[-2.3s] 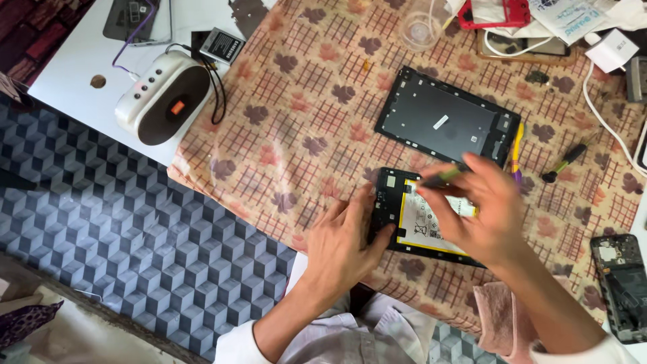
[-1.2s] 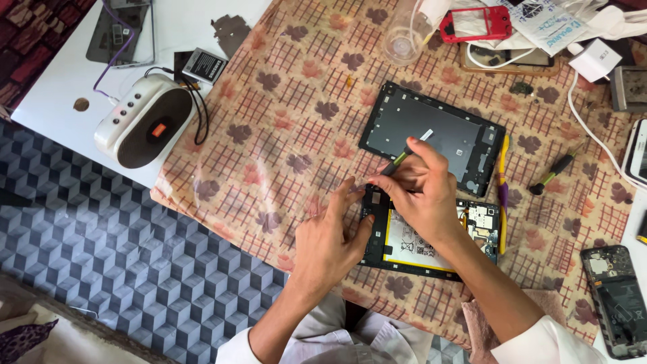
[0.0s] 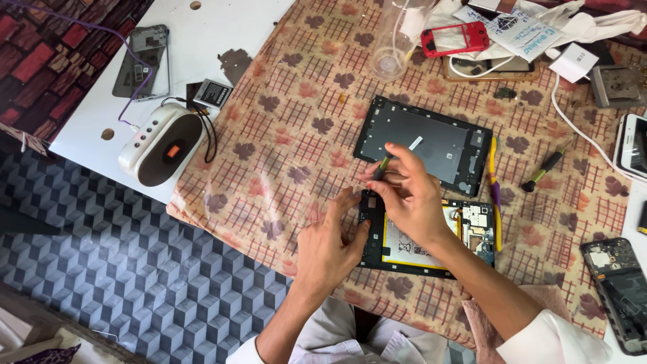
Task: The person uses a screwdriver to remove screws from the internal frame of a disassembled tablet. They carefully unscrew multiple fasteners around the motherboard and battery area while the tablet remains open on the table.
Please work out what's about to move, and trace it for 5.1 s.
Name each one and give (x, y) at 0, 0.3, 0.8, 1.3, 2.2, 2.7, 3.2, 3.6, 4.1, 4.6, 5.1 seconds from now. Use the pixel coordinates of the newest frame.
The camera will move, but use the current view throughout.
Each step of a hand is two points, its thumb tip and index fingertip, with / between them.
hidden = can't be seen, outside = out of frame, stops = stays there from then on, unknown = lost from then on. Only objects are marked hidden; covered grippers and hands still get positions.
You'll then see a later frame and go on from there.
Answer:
black and green precision screwdriver: (382, 166) (380, 165) (382, 157) (370, 162) (373, 162) (375, 156) (376, 153) (406, 137) (424, 131) stops
left hand: (366, 225)/(346, 190) (363, 224)/(343, 189) (361, 221)/(343, 188) (365, 202)/(354, 178) (365, 205)/(359, 187) (367, 204)/(356, 190) (366, 202)/(359, 182) (367, 187)/(359, 188) (356, 177)/(353, 177) (362, 175)/(358, 170) (361, 181)/(365, 175)
right hand: (374, 183)/(387, 143) (373, 180)/(388, 139) (370, 175)/(388, 132) (359, 182)/(373, 136) (367, 178)/(377, 135) (365, 176)/(382, 130) (366, 173)/(388, 123) (386, 155)/(422, 103) (399, 143)/(445, 93) (398, 144)/(440, 94) (397, 145)/(440, 94)

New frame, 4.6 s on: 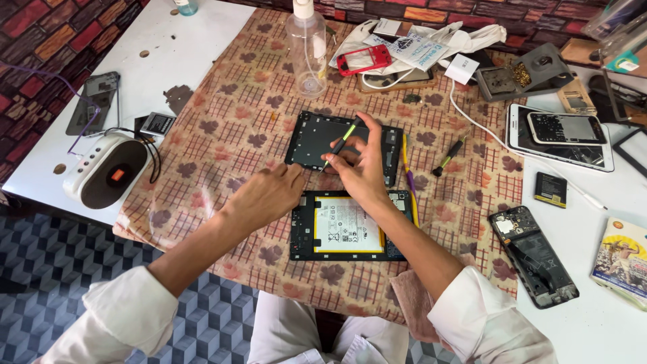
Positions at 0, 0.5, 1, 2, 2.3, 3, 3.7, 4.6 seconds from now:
left hand: (295, 181)/(292, 176) (295, 187)/(299, 181) (295, 187)/(301, 177) (311, 191)/(302, 176) (309, 191)/(306, 181) (315, 194)/(304, 175) (304, 187)/(302, 177) (332, 126)/(329, 120)
right hand: (328, 152)/(354, 105) (327, 153)/(353, 105) (328, 154)/(353, 106) (326, 155)/(351, 108) (325, 155)/(349, 107) (324, 155)/(349, 107) (325, 156)/(349, 108) (340, 140)/(378, 101)

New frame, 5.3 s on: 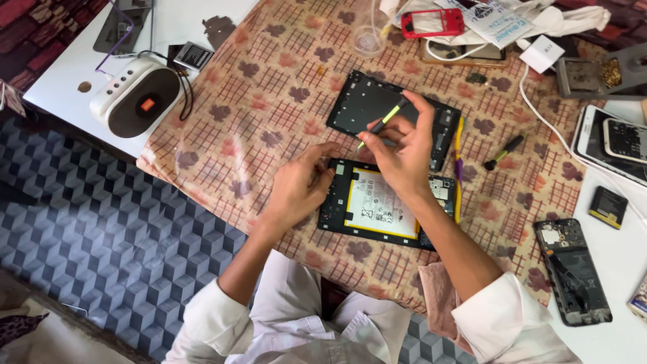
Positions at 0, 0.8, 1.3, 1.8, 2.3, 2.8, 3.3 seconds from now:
black and green precision screwdriver: (384, 120) (380, 127) (362, 146) (370, 138) (368, 138) (373, 134) (373, 129)
left hand: (333, 169)/(339, 139) (331, 170)/(333, 148) (332, 172)/(334, 155) (333, 174)/(337, 156) (334, 175)/(338, 158) (361, 181)/(343, 151) (358, 182)/(350, 145)
right hand: (364, 132)/(402, 87) (365, 142)/(393, 98) (348, 161)/(368, 118) (355, 157)/(374, 111) (355, 154)/(374, 109) (356, 152)/(381, 105) (361, 151)/(379, 101)

